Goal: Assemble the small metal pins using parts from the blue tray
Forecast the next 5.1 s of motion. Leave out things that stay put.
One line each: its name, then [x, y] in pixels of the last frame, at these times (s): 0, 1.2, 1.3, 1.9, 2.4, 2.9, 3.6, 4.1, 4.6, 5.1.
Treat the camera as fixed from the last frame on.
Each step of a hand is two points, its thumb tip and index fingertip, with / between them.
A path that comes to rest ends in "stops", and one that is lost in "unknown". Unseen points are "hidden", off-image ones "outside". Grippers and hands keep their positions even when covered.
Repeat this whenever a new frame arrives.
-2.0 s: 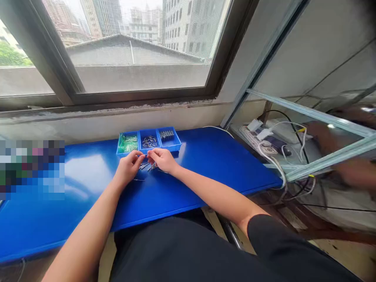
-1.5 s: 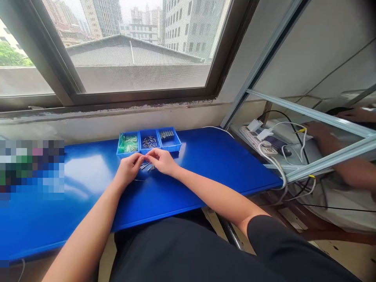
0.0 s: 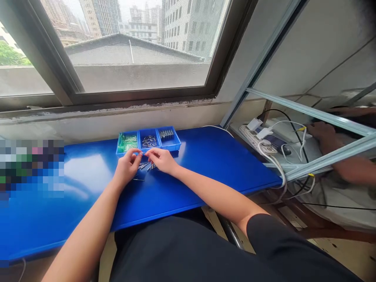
left hand: [142, 156]/[142, 154] [142, 156]/[141, 155] [142, 156]/[141, 154] [142, 156]/[141, 156] [140, 155]/[140, 158] [140, 155]/[140, 159] [141, 156]/[141, 156] [141, 156]/[141, 157] [140, 155]/[139, 161] [137, 153]/[139, 160]
right hand: [146, 155]/[146, 158] [146, 153]/[148, 156] [146, 153]/[148, 157] [147, 153]/[148, 156] [147, 153]/[147, 157] [147, 153]/[147, 157] [147, 152]/[148, 157] [147, 152]/[148, 157] [146, 152]/[148, 157] [149, 148]/[150, 151]

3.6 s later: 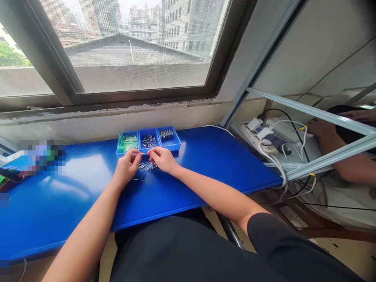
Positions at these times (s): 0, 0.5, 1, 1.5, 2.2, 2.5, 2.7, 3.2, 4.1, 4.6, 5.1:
right hand: [147, 152]/[148, 157] [147, 152]/[148, 157] [146, 152]/[148, 157] [149, 148]/[150, 151] [148, 156]/[146, 157] [150, 168]/[144, 167] [148, 167]/[144, 168] [149, 168]/[144, 168] [149, 159]/[144, 157] [149, 154]/[150, 150] [148, 153]/[148, 151]

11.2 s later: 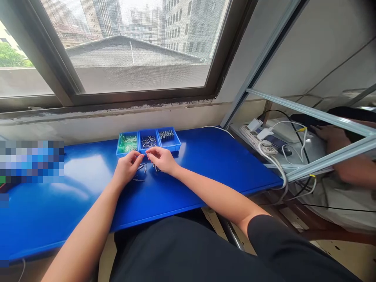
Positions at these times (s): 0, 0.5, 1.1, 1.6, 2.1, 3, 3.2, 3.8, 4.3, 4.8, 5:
right hand: [148, 155]/[145, 154] [147, 156]/[145, 155] [147, 155]/[145, 155] [147, 154]/[145, 155] [147, 155]/[146, 155] [143, 161]/[142, 161] [144, 161]/[143, 160] [147, 157]/[147, 158] [145, 153]/[149, 162] [145, 158]/[145, 158] [144, 159]/[144, 158]

